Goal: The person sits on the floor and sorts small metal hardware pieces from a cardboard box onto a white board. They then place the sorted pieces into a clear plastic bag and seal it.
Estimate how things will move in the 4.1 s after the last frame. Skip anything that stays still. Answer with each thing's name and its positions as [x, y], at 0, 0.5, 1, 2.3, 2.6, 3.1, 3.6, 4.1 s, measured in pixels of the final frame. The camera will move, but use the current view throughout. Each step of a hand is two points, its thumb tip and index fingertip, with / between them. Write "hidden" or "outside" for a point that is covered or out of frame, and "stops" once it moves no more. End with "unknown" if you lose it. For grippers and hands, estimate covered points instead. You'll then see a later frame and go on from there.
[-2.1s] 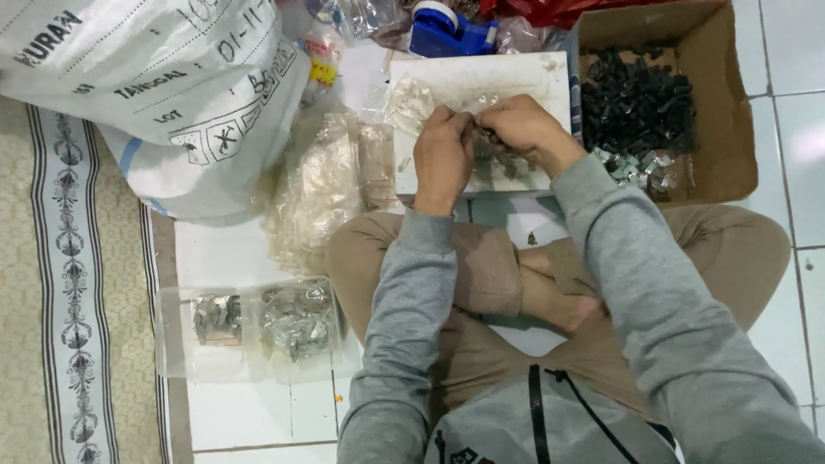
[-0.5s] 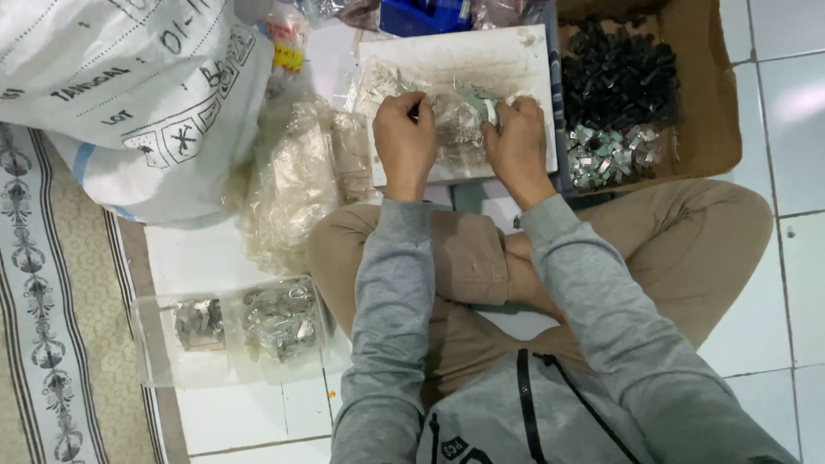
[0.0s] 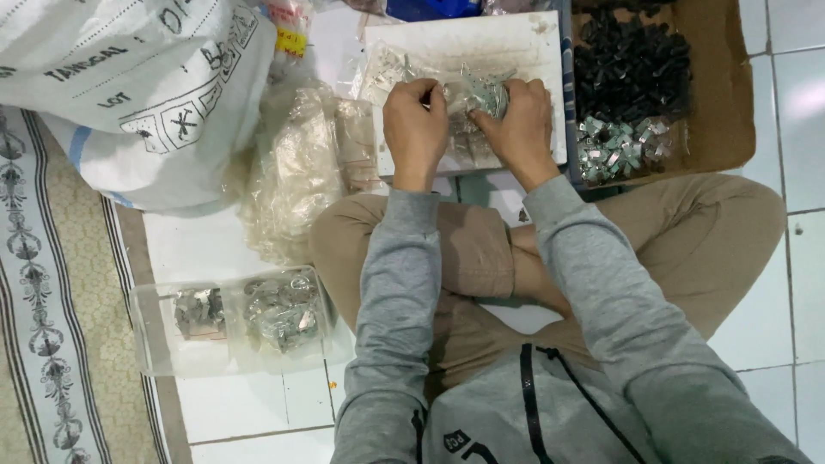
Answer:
left hand: [434, 89]/[438, 82] [436, 93]/[439, 89] [434, 97]/[434, 92] [399, 69]/[402, 57] [415, 74]/[417, 64] [426, 76]/[427, 66] [432, 80]/[434, 69] [438, 89]/[440, 84]
right hand: [475, 113]/[506, 84] [486, 108]/[490, 101] [478, 114]/[485, 100] [480, 49]/[463, 29] [457, 119]/[450, 78] [486, 133]/[493, 92] [496, 119]/[508, 114] [497, 117]/[500, 110]

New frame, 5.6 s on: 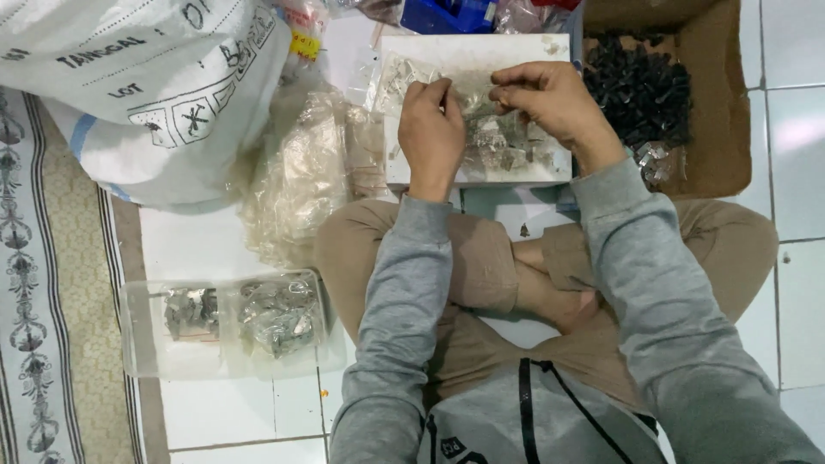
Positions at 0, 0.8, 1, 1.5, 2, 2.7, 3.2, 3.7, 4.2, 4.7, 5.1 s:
clear plastic bag of metal pieces: [454, 101] [455, 99] [454, 98] [453, 100] [456, 103] [439, 99] [444, 101] [449, 104] [452, 100] [467, 106] [488, 83]
left hand: [448, 93]/[448, 80] [451, 91]/[451, 81] [446, 94]/[448, 85] [449, 94]/[451, 88] [450, 93]/[452, 86] [470, 99]/[471, 91] [474, 100]/[479, 91] [473, 95]/[476, 91] [469, 98]/[474, 97] [481, 119]/[469, 121] [476, 88]/[473, 70]
right hand: [493, 94]/[491, 83] [493, 135]/[487, 103] [491, 128]/[488, 102] [489, 122]/[497, 109] [523, 120]/[527, 108] [470, 91]/[477, 87] [482, 94]/[483, 88] [488, 92]/[489, 78] [489, 95]/[488, 82] [487, 107]/[488, 98] [505, 90]/[517, 95]

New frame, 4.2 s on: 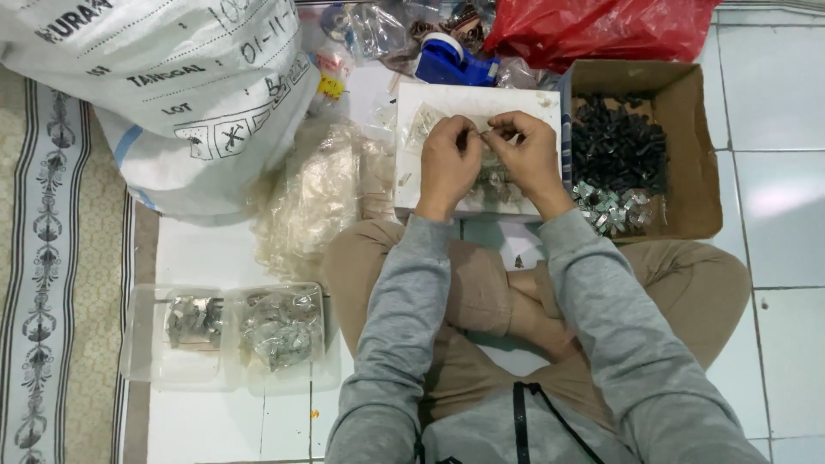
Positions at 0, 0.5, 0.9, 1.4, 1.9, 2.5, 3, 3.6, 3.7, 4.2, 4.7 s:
clear plastic bag of metal pieces: [458, 135] [471, 143] [489, 123] [477, 140] [481, 143] [479, 146] [474, 153] [472, 150] [475, 150] [468, 156] [470, 155]
left hand: [473, 133]/[477, 133] [483, 154]/[472, 155] [479, 127]/[476, 111] [474, 188]/[474, 158] [470, 188]/[479, 173] [472, 189]/[471, 170] [470, 203]/[463, 180] [474, 221]/[467, 177] [480, 230]/[468, 176] [465, 219]/[467, 209] [457, 197]/[450, 192]
right hand: [489, 133]/[489, 123] [487, 145]/[489, 138] [504, 131]/[514, 135] [497, 183]/[492, 163] [506, 186]/[489, 180] [503, 194]/[496, 180] [499, 196]/[483, 175] [506, 204]/[487, 175] [507, 208]/[488, 176] [493, 202]/[487, 196] [486, 213]/[480, 188]

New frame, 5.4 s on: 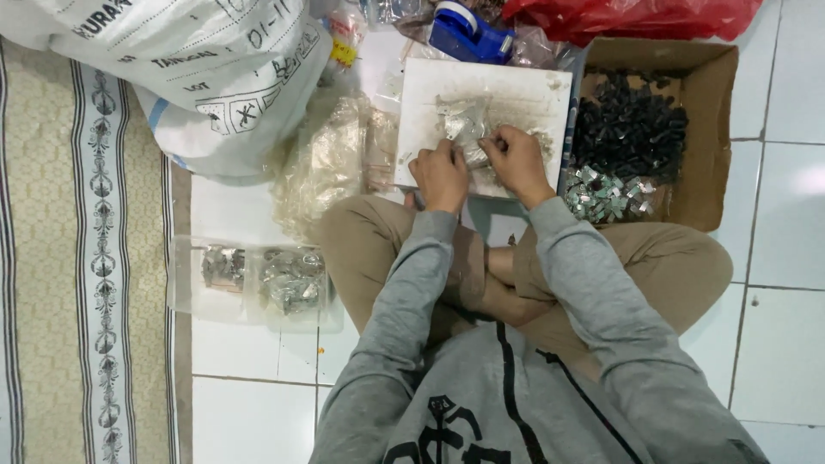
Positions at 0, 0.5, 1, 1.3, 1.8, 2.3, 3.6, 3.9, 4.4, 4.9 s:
left hand: [458, 153]/[453, 150] [497, 176]/[484, 148] [512, 180]/[485, 145] [513, 181]/[484, 143] [512, 178]/[483, 139] [511, 181]/[485, 142] [500, 188]/[481, 161] [480, 187]/[470, 160] [505, 197]/[480, 161] [480, 190]/[468, 165]
right hand: [482, 143]/[487, 143] [502, 141]/[502, 123] [494, 31]/[492, 21] [486, 32]/[489, 33] [495, 32]/[491, 25] [508, 46]/[509, 42] [474, 144]/[479, 125] [468, 148]/[474, 135] [486, 147]/[493, 131] [478, 138]/[482, 129]

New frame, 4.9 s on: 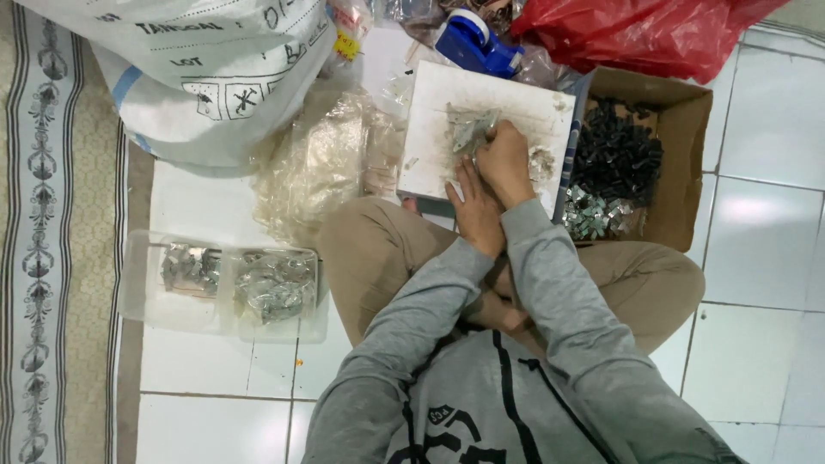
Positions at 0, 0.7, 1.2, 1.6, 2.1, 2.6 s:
clear plastic bag of metal pieces: [474, 135] [478, 144] [499, 148] [506, 167] stops
left hand: [484, 197]/[474, 171] [493, 192]/[478, 169] [488, 170]/[488, 157] [467, 158]/[468, 155] [504, 166]/[499, 161] [478, 175]/[461, 134]
right hand: [487, 145]/[490, 136] [488, 157]/[513, 172] [529, 178]/[529, 129] [533, 174]/[537, 166] [534, 162]/[543, 160] [544, 163]/[553, 141]

